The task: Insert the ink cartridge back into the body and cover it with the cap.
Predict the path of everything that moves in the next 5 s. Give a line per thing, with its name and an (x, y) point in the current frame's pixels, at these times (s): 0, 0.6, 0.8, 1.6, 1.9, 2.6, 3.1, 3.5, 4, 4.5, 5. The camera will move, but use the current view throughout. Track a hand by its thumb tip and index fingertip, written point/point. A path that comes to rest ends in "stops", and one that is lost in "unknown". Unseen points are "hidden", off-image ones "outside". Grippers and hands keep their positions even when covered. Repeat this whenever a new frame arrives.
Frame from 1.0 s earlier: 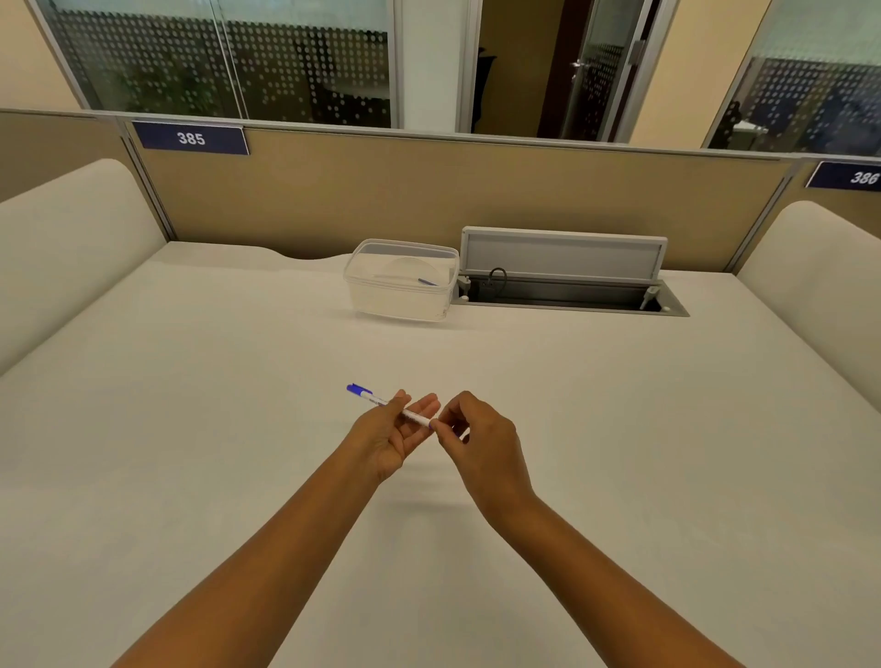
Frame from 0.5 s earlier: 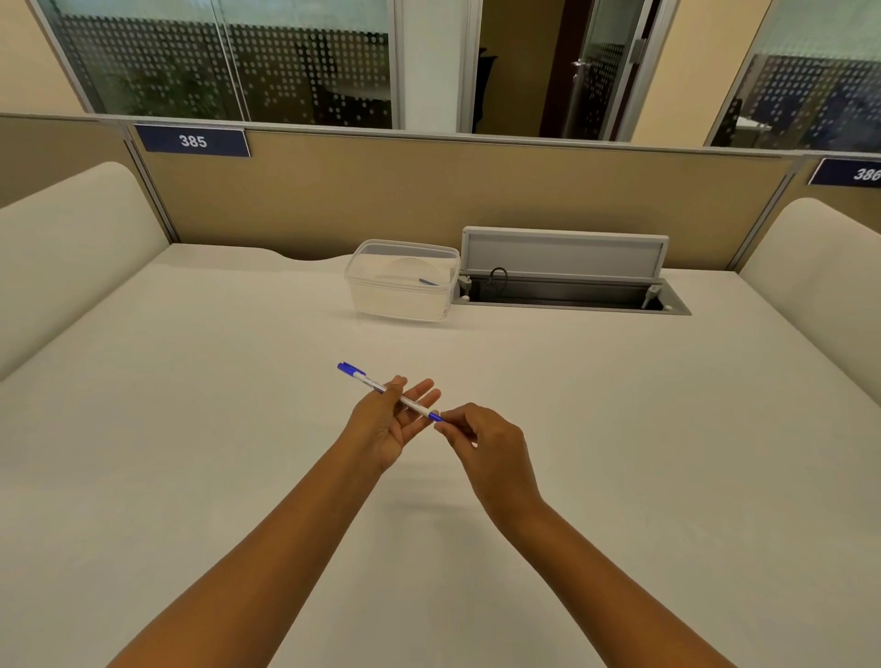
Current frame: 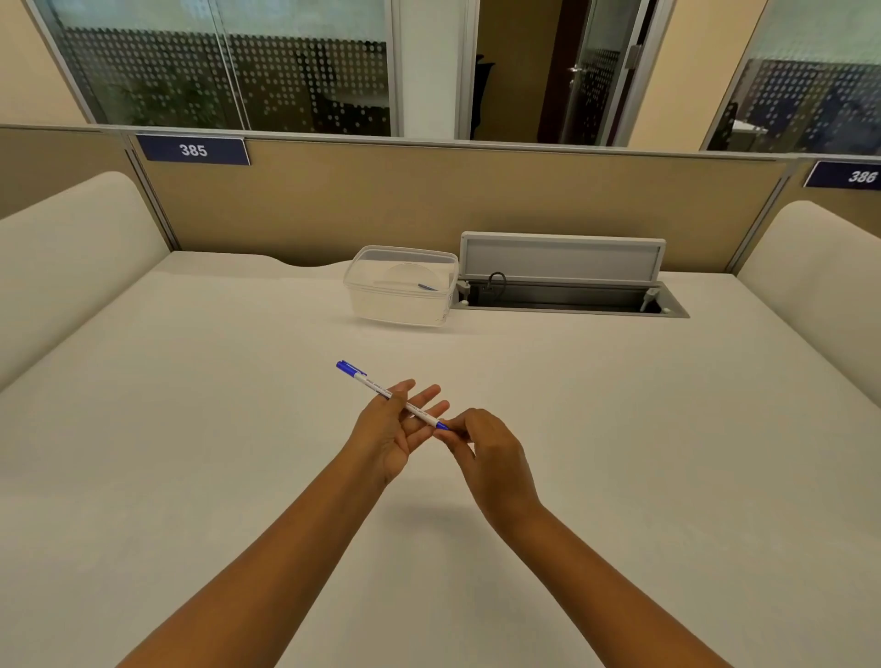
white pen with blue cap: (392, 397) (402, 384) (405, 382) (407, 378) (413, 388) (412, 391) (402, 398) (408, 396) (413, 394) (412, 394) (419, 376)
left hand: (407, 384)/(421, 383) (411, 370)/(426, 365) (417, 368)/(433, 363) (416, 364)/(430, 359) (423, 374)/(436, 367) (423, 378)/(435, 372) (413, 384)/(425, 377) (419, 383)/(433, 375) (424, 380)/(437, 372) (422, 381)/(434, 371) (432, 364)/(448, 356)
right hand: (435, 435)/(446, 431) (444, 419)/(450, 431) (457, 414)/(453, 436) (452, 422)/(460, 427) (470, 415)/(462, 439) (456, 434)/(463, 433) (453, 435)/(461, 425) (455, 433)/(452, 445) (455, 432)/(458, 440) (457, 436)/(465, 444) (471, 415)/(461, 449)

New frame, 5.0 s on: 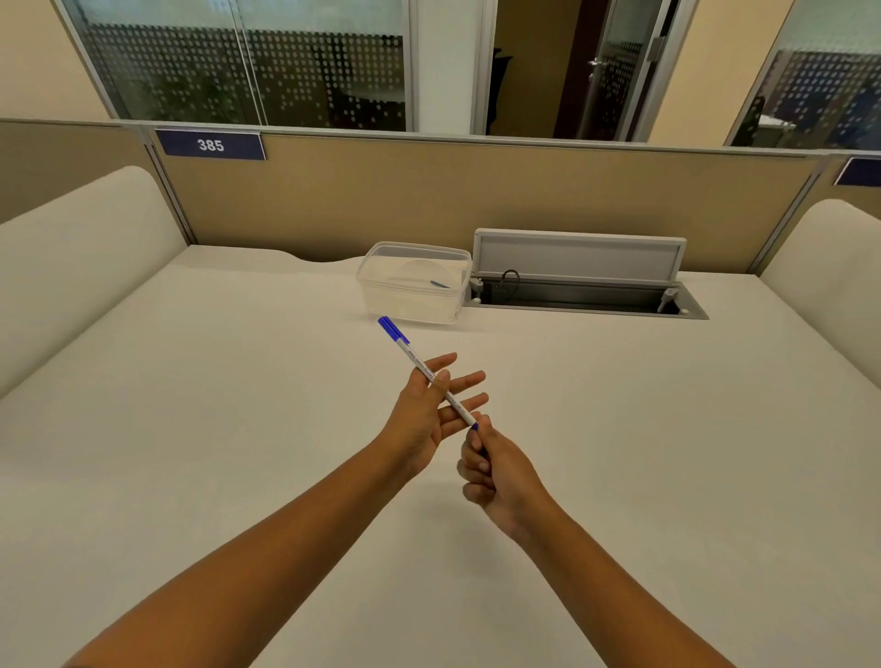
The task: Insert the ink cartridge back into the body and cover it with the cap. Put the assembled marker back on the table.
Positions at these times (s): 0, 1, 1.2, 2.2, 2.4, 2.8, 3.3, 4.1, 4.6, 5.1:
white pen with blue cap: (429, 375) (436, 383) (432, 391) (428, 402) (426, 404) (419, 393) (443, 390) (445, 417) (440, 441) (446, 446)
left hand: (443, 363)/(459, 355) (443, 373)/(464, 367) (438, 378)/(453, 373) (424, 378)/(437, 381) (414, 366)/(427, 388) (405, 345)/(419, 380) (450, 377)/(457, 385) (456, 409)/(452, 409) (455, 433)/(434, 426) (458, 431)/(435, 417)
right hand: (482, 416)/(471, 450) (474, 437)/(461, 464) (471, 441)/(468, 465) (469, 449)/(478, 467) (474, 451)/(484, 466) (473, 439)/(461, 471) (488, 424)/(490, 446) (467, 452)/(474, 446) (499, 468)/(507, 446) (492, 463)/(506, 438)

